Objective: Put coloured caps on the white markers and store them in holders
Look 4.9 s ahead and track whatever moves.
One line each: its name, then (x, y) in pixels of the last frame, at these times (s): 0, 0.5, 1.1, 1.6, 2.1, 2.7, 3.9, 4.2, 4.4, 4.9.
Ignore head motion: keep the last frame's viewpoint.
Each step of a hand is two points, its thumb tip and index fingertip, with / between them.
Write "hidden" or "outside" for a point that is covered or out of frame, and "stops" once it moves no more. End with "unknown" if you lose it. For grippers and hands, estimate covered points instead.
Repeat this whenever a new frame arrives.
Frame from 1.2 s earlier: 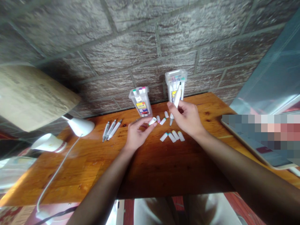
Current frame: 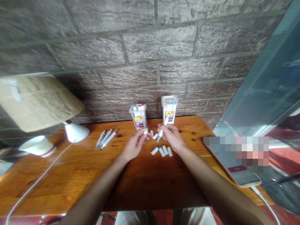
white dual-tip marker: (163, 129) (165, 124) (164, 125) (164, 125) (162, 127) (161, 127) (162, 127) (164, 127) (156, 132) (148, 142)
white cap with green end: (146, 132) (148, 134) (147, 135) (147, 136) (148, 135) (146, 134) (151, 134) (153, 134) (151, 147) (152, 156)
right hand: (158, 124)/(159, 131) (160, 120)/(160, 126) (160, 121)/(161, 128) (158, 122)/(160, 129) (156, 125)/(156, 128) (154, 126)/(155, 134) (153, 129)/(153, 132) (156, 125)/(156, 131) (149, 135)/(151, 139) (144, 141)/(143, 148)

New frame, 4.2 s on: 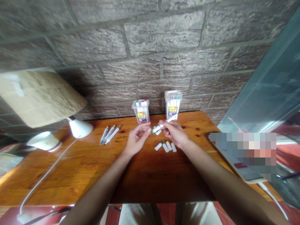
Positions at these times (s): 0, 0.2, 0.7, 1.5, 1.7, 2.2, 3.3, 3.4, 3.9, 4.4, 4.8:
white dual-tip marker: (167, 122) (159, 128) (151, 138) (148, 127) (154, 121) (162, 121) (156, 140) (157, 142) (165, 142) (166, 142) (165, 140)
white cap with green end: (156, 129) (154, 142) (155, 151) (157, 130) (167, 119) (170, 115) (160, 125) (162, 127) (169, 128) (171, 125) (172, 125)
left hand: (151, 130)/(151, 124) (150, 129)/(152, 126) (151, 131)/(152, 132) (144, 125)/(143, 129) (151, 134)/(153, 137) (133, 119)/(133, 125) (159, 141)/(161, 142) (161, 143)/(162, 144) (165, 146)/(167, 151) (163, 142)/(162, 147) (161, 141)/(163, 146)
right hand: (159, 121)/(159, 127) (153, 130)/(154, 135) (148, 137)/(146, 143) (150, 132)/(147, 125) (159, 121)/(157, 120) (172, 111)/(168, 114) (166, 112)/(159, 119) (167, 114)/(158, 120) (164, 120)/(160, 118) (168, 118)/(160, 118) (170, 118)/(165, 119)

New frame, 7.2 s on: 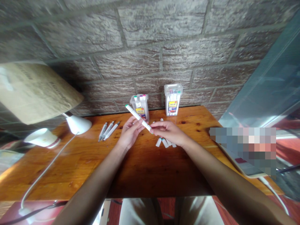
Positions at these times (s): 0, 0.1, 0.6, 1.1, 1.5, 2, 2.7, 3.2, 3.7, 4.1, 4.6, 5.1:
white dual-tip marker: (138, 117) (139, 118) (138, 118) (136, 120) (138, 117) (146, 120) (150, 125) (150, 129) (149, 136) (154, 136) (163, 134) (161, 136)
white cap with green end: (129, 108) (130, 108) (127, 110) (124, 113) (128, 108) (142, 110) (141, 123) (140, 129) hidden hidden hidden hidden
white cap with green end: (149, 128) (150, 129) (150, 127) (148, 127) (147, 127) (151, 132) (159, 127) (160, 130) (160, 133) (160, 136) (171, 131) (168, 134)
left hand: (143, 121)/(141, 119) (143, 121)/(142, 118) (144, 122)/(143, 119) (144, 123)/(143, 122) (148, 124)/(149, 123) (154, 131)/(154, 128) (140, 120)/(126, 105) (147, 128)/(143, 136) (151, 132)/(147, 140) (150, 131)/(148, 140) (155, 137)/(158, 134) (159, 140)/(162, 133)
right hand: (149, 133)/(147, 129) (150, 132)/(148, 128) (150, 133)/(150, 127) (150, 131)/(148, 127) (148, 131)/(152, 125) (148, 126)/(144, 122) (153, 127)/(153, 129) (153, 130)/(153, 133) (148, 135)/(150, 138) (155, 122)/(150, 135) (171, 106)/(157, 118) (161, 113)/(153, 121)

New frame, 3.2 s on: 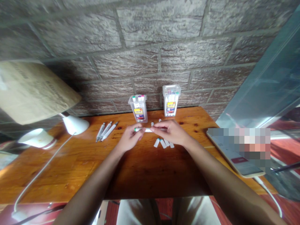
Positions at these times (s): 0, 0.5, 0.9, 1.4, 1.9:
white dual-tip marker: (148, 130) (147, 136) (152, 137) (161, 135) (159, 137)
white cap with green end: (158, 131) (158, 134) (159, 136) (169, 132) (166, 135)
left hand: (145, 129)/(141, 137) (149, 132)/(146, 141) (149, 131)/(146, 141) (153, 138)/(157, 135) (157, 141)/(161, 133)
right hand: (152, 130)/(151, 134) (147, 136)/(148, 139) (154, 123)/(148, 136) (169, 107)/(156, 119) (159, 114)/(152, 122)

